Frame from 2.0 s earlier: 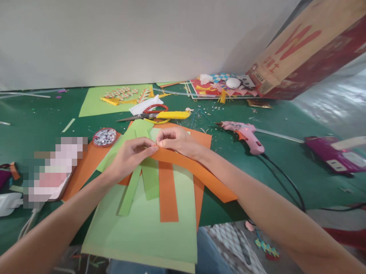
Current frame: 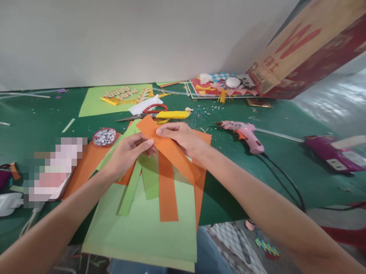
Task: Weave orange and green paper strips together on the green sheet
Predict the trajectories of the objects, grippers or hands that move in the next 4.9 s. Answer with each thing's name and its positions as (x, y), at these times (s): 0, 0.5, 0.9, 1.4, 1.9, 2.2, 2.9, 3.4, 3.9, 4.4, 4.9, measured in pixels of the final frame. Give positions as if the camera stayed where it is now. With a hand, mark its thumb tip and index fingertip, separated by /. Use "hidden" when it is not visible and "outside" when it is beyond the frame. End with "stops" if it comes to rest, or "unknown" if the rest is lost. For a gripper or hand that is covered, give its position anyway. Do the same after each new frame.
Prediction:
orange paper strip: (167, 146) (158, 149) (156, 148) (157, 144) (156, 145) (155, 145) (154, 142) (160, 122) (148, 140) (154, 148) (150, 151)
left hand: (156, 140)/(153, 148) (147, 132)/(145, 144) (144, 130)/(142, 142) (149, 135)/(148, 146) (151, 140)/(146, 154) (150, 140)/(146, 152) (148, 137)/(145, 148) (146, 130)/(159, 146) (151, 137)/(152, 146) (159, 148)/(157, 156) (162, 152)/(159, 155)
right hand: (154, 132)/(160, 137) (152, 137)/(168, 145) (154, 140)/(167, 147) (155, 139)/(163, 142) (153, 143)/(166, 148) (155, 144)/(165, 149) (156, 144)/(169, 148) (161, 125)/(161, 125) (161, 125)/(157, 123) (157, 132)/(148, 137) (146, 138)/(149, 142)

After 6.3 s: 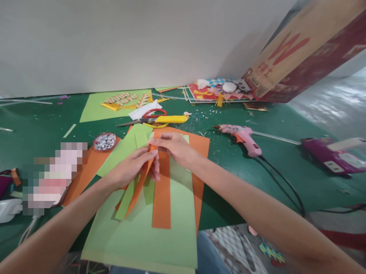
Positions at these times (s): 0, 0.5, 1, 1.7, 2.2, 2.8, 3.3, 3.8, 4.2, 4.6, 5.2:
orange paper strip: (145, 170) (143, 173) (142, 174) (141, 174) (142, 175) (142, 175) (143, 175) (143, 176) (143, 176) (144, 174) (149, 163)
right hand: (148, 141)/(153, 146) (146, 142)/(153, 148) (149, 139)/(153, 145) (148, 139)/(156, 147) (149, 137)/(157, 145) (148, 143)/(158, 150) (147, 146)/(165, 148) (148, 146)/(162, 149) (149, 142)/(164, 147) (148, 146)/(167, 147) (149, 146)/(160, 150)

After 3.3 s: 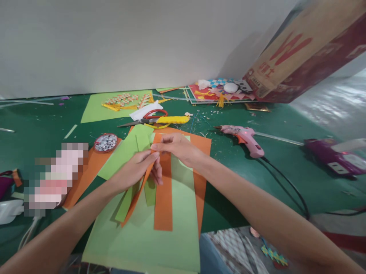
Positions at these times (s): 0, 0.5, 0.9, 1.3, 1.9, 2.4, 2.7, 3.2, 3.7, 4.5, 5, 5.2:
orange paper strip: (144, 177) (144, 177) (144, 177) (145, 175) (151, 164) (151, 164) (152, 164) (154, 158) (155, 156) (156, 154) stops

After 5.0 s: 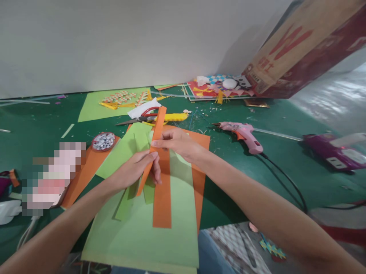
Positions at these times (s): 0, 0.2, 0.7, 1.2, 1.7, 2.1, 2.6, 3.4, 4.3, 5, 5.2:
orange paper strip: (153, 150) (153, 151) (154, 147) (154, 146) (155, 144) (157, 142) (157, 140) (159, 137) (158, 134) (161, 131) (162, 130)
right hand: (149, 144)/(162, 147) (149, 146)/(159, 149) (149, 144)/(161, 147) (148, 148)/(161, 150) (150, 149)/(158, 151) (149, 149)/(159, 150) (150, 147)/(162, 148) (151, 145)/(162, 146) (149, 152)/(159, 152) stops

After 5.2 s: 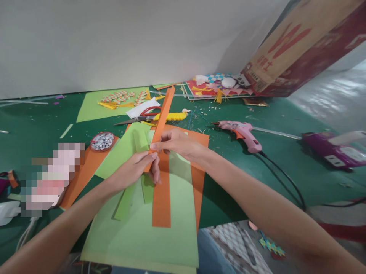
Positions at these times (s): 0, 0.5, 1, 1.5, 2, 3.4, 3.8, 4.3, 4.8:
orange paper strip: (160, 129) (162, 125) (164, 121) (162, 119) (166, 117) (168, 118) (168, 118) (165, 114) (169, 118)
left hand: (159, 153)/(156, 170) (159, 153)/(156, 170) (160, 154)/(157, 169) (159, 154)/(157, 169) (159, 154)/(158, 169) (166, 164)/(164, 172) (159, 151)/(161, 165) (157, 149)/(158, 163) (159, 152)/(156, 168)
right hand: (147, 149)/(157, 149) (150, 146)/(160, 146) (149, 149)/(162, 148) (148, 151)/(158, 150) (148, 150)/(159, 149) (151, 149)/(165, 148) (152, 152)/(164, 151) (156, 155)/(161, 155) (160, 148)/(168, 148)

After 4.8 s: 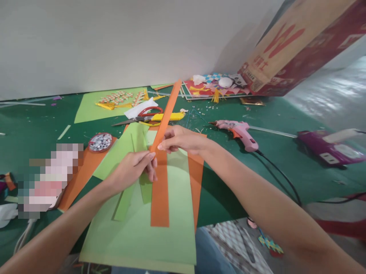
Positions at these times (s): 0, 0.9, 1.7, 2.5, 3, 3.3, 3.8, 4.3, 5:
orange paper strip: (166, 118) (160, 122) (164, 122) (159, 132) (158, 136) (159, 137) (155, 144) (154, 146) (151, 155)
right hand: (157, 148)/(165, 148) (151, 151)/(159, 152) (154, 146)/(163, 147) (151, 152)/(157, 152) (150, 155)/(157, 154) (153, 148)/(163, 149) (150, 154)/(158, 153) (149, 154)/(157, 154) (150, 152)/(160, 151)

